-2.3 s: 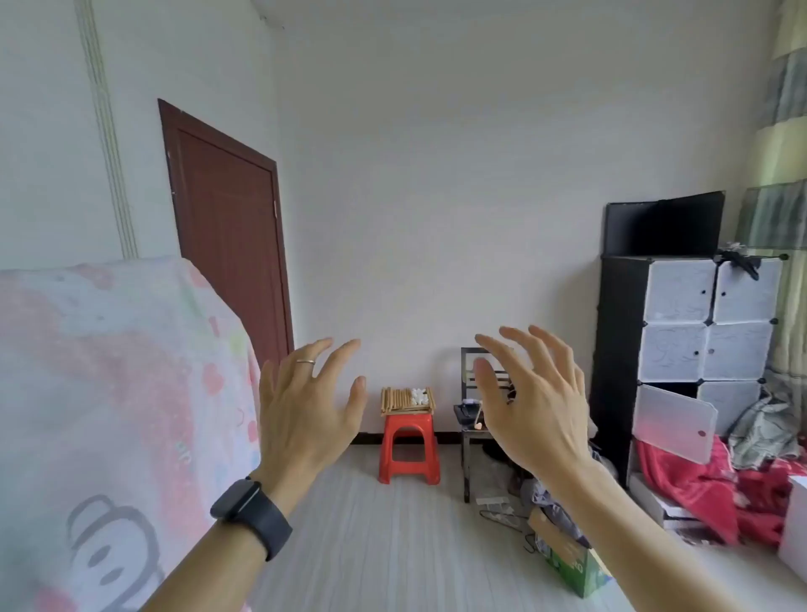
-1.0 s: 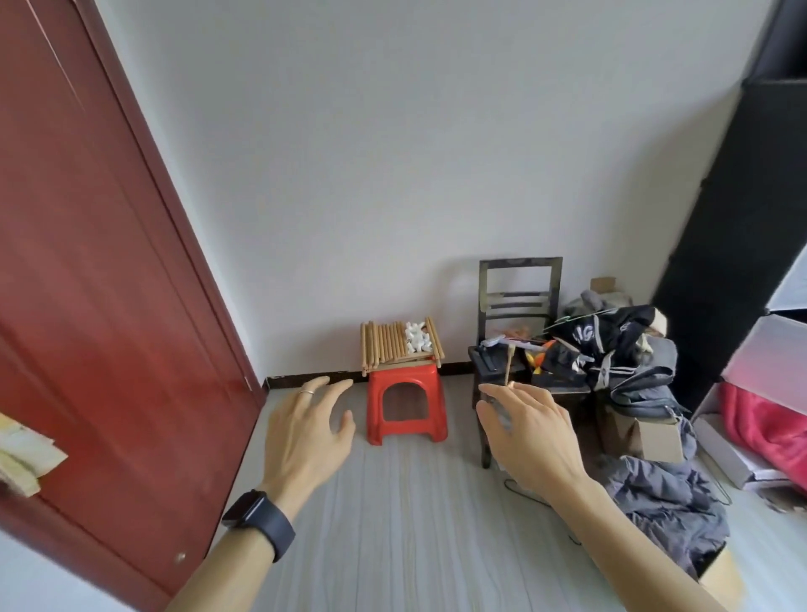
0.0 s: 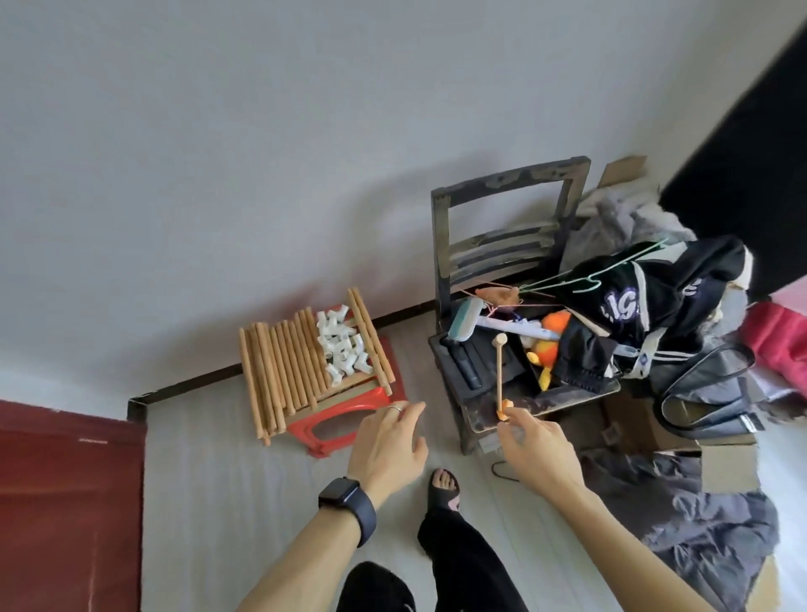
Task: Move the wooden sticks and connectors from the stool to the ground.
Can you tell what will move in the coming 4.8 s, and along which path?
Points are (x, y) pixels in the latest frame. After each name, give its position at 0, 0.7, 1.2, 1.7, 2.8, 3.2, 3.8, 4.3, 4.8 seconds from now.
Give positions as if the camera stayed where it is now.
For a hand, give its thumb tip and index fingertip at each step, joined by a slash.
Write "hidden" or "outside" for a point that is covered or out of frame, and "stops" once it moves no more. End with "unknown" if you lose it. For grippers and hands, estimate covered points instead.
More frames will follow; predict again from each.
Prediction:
small wooden mallet: (499, 370) (499, 359) (462, 359) (378, 307) (415, 300) (570, 305) outside hidden hidden
stack of slatted wooden panels: (318, 366) (318, 366) (318, 366) (318, 366) (329, 337) (426, 308) outside hidden hidden
pile of white plastic connectors: (342, 344) (342, 344) (342, 344) (342, 344) (373, 336) (482, 331) outside hidden hidden
left hand: (423, 433)/(423, 396) (458, 413)/(461, 380) (373, 365)/(376, 352) (238, 369)/(233, 379) (253, 298)/(264, 325) (349, 222)/(346, 256) outside unknown
right hand: (503, 422)/(502, 407) (496, 383)/(502, 385) (447, 383)/(446, 383) (374, 326)/(378, 335) (401, 321)/(405, 321) (539, 338)/(528, 331) outside unknown

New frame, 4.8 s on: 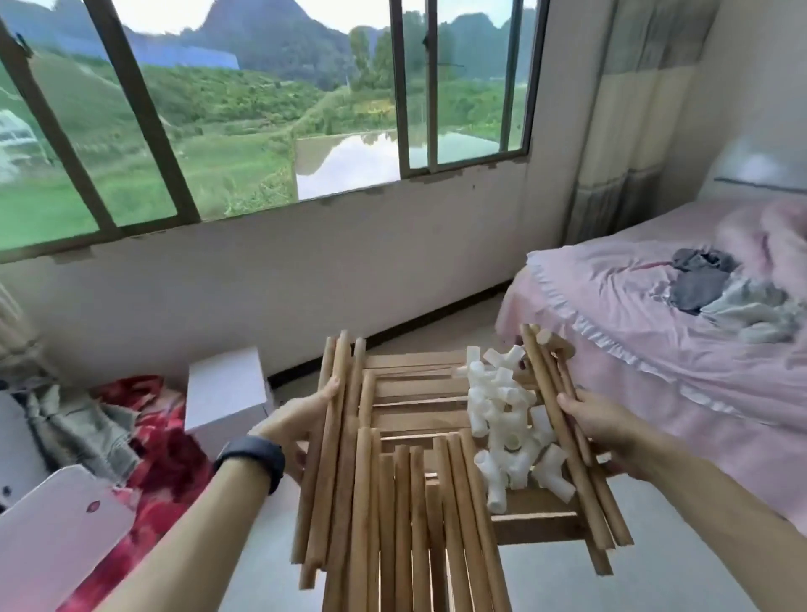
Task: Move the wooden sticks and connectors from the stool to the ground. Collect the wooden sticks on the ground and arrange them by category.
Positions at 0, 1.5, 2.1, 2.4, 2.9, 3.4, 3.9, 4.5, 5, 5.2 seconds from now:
small wooden mallet: (561, 360) (545, 309) (551, 303) (536, 331) (520, 392) (508, 427) (509, 423) (562, 446) (588, 483) (577, 469)
stack of slatted wooden panels: (448, 435) (497, 374) (524, 379) (517, 405) (502, 455) (487, 480) (486, 475) (471, 475) stops
pile of white plastic connectors: (511, 423) (526, 351) (545, 346) (533, 372) (517, 427) (502, 457) (501, 453) stops
pair of wooden sticks: hidden (482, 360) (537, 368) (532, 390) (512, 443) (489, 472) (484, 466) (481, 457) stops
left hand: (340, 375)/(334, 424) (444, 323)/(434, 344) (474, 341)/(472, 360) (468, 371)/(462, 386) (462, 428)/(457, 440) (454, 458)/(442, 466) (463, 460)/(445, 466) (528, 450)/(517, 443) (584, 476)/(583, 465) (617, 482)/(618, 472)
right hand: (561, 392)/(547, 405) (550, 327)/(544, 332) (560, 319)/(557, 326) (546, 346)/(542, 353) (527, 406)/(524, 411) (513, 440)/(510, 443) (515, 434)/(513, 435) (574, 467)/(574, 470) (593, 493)/(590, 490) (648, 510)/(649, 509)

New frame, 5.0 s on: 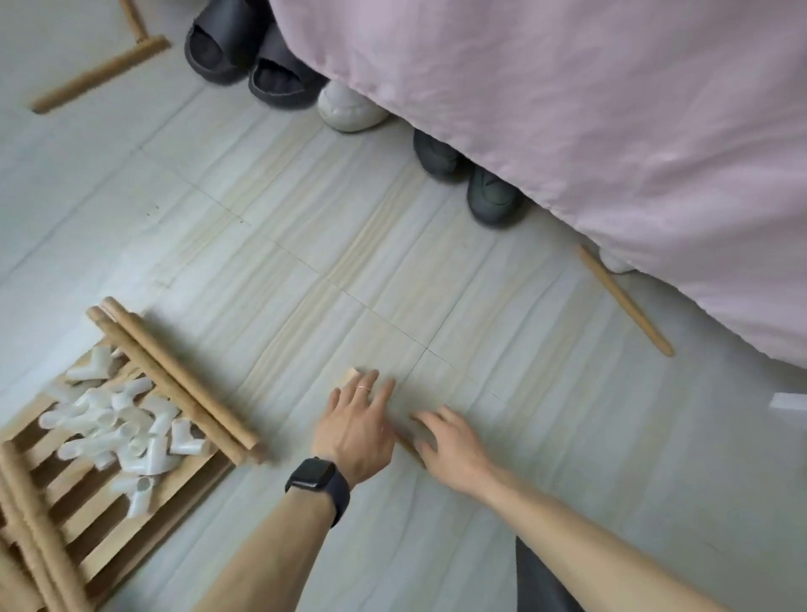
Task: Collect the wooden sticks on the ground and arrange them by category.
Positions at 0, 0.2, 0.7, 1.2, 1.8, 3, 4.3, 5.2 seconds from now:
small wooden mallet: (401, 438) (358, 397) stops
round wooden stick: (625, 300) (625, 300) (625, 300) (568, 345) (321, 426) (13, 104) outside outside
round wooden stick: outside outside outside (754, 529) (323, 406) outside outside outside
round wooden stick: (100, 74) (100, 74) (100, 74) (100, 74) (100, 74) (100, 74) outside outside
round wooden stick: (132, 19) (132, 19) (132, 19) (132, 19) (132, 19) (132, 19) outside outside
left hand: (391, 420)/(390, 373) (473, 391)/(476, 351) (635, 371)/(673, 344) (627, 375)/(633, 374) (290, 234)/(303, 250) (25, 65)/(44, 46) outside outside
right hand: (418, 438)/(412, 415) (538, 427)/(539, 411) (801, 516)/outside (741, 530)/(745, 531) (321, 364)/(315, 393) outside/(131, 2) outside outside

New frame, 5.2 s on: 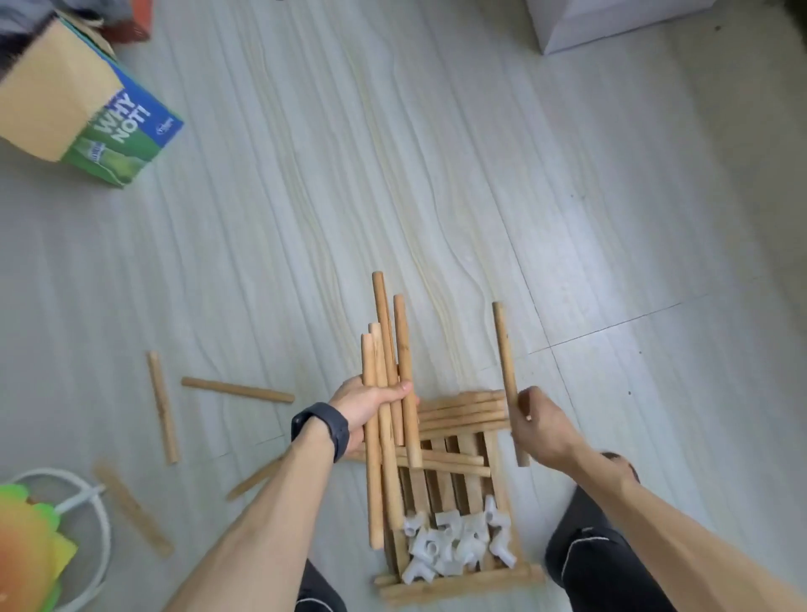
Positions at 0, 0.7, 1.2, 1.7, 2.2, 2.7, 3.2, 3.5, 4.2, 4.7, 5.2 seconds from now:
round wooden stick: (385, 429) outside hidden hidden hidden hidden hidden hidden hidden hidden hidden
round wooden stick: (372, 442) outside hidden hidden hidden hidden hidden hidden hidden hidden hidden
round wooden stick: (387, 347) outside hidden hidden hidden hidden hidden hidden hidden hidden hidden
round wooden stick: (407, 379) outside hidden hidden hidden hidden hidden hidden hidden hidden hidden
round wooden stick: (509, 382) outside hidden hidden hidden hidden hidden hidden hidden hidden hidden
bundle of five wooden sticks: hidden hidden outside outside (50, 215) (213, 280) (286, 276) (289, 285) (289, 292) (288, 294) (277, 308)
round wooden stick: (256, 478) (256, 478) (256, 478) (256, 478) (256, 478) (256, 478) (256, 478) (256, 478) (256, 478) (255, 429) (269, 337)
left hand: (411, 390)/(408, 395) outside outside outside outside (173, 311)/(180, 297) (264, 307)/(277, 290) (272, 311)/(278, 291) (260, 309)/(262, 286) (270, 316)/(278, 279) (250, 317)/(265, 297)
right hand: (511, 405)/(518, 412) outside outside outside outside/(12, 138) (143, 257)/(149, 247) (235, 267)/(242, 273) (228, 274)/(249, 274) (295, 403)/(297, 410) (293, 407)/(299, 410) (297, 324)/(303, 324)

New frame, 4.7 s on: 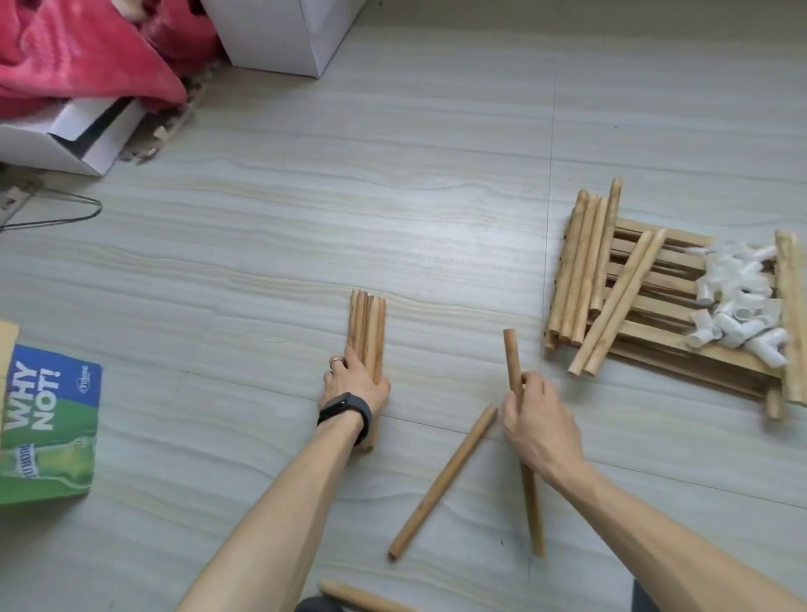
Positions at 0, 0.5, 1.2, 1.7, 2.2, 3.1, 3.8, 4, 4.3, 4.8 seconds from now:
small wooden mallet: outside outside outside outside outside outside outside outside outside (746, 381)
bundle of five wooden sticks: (366, 360) (375, 375) (365, 368) (375, 366) stops
round wooden stick: (523, 442) (410, 376) (408, 386) stops
round wooden stick: (443, 482) (443, 482) (421, 475) (495, 374) (496, 385) (434, 392) stops
round wooden stick: (366, 598) (366, 598) (366, 598) outside (385, 390) (388, 382) (388, 382) (388, 382) (388, 382) hidden
round wooden stick: hidden hidden hidden hidden hidden hidden outside outside outside (697, 363)
left hand: (383, 375)/(346, 347) (371, 392)/(357, 368) (366, 437)/(352, 428) (409, 583)/(416, 570) (400, 378)/(383, 387) outside (622, 558)/(622, 552) (627, 481)/(615, 476) (648, 444)/(624, 440) (636, 266)/(609, 291)
right hand: (510, 392)/(516, 389) (415, 332)/(417, 332) (460, 457)/(453, 442) (497, 401)/(506, 403) (486, 392)/(500, 393) (711, 555)/(703, 550) (762, 518)/(755, 497) outside outside (796, 397)/outside

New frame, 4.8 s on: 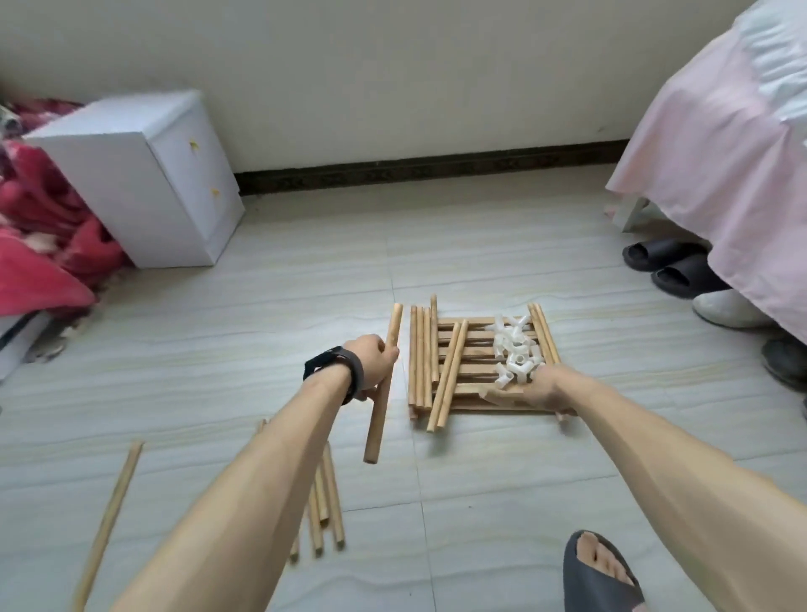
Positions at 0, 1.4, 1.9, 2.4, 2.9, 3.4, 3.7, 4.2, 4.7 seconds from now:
small wooden mallet: (507, 396) (402, 480) stops
round wooden stick: (383, 382) (261, 463) stops
pair of wooden sticks: (448, 375) (448, 375) (447, 365) (470, 376) (430, 350) (273, 428) (253, 464) (232, 468) (224, 473)
bunch of three wooden sticks: (426, 353) (426, 353) (422, 346) (433, 341) (372, 347) (185, 458) (147, 488) (161, 479) (156, 513)
left hand: (393, 347)/(386, 363) (330, 430)/(304, 414) (429, 362)/(414, 354) (441, 366)/(418, 344) (372, 372)/(358, 370) (190, 485)/(178, 492) (148, 496)/(141, 515) (160, 487)/(151, 499) (166, 502)/(167, 501)
right hand: (507, 394)/(533, 399) (399, 442)/(414, 446) (421, 403)/(447, 388) (475, 424)/(479, 416) (440, 386)/(447, 382) (277, 455)/(297, 461) (255, 496)/(272, 501) (222, 510)/(240, 511) (220, 510)/(236, 507)

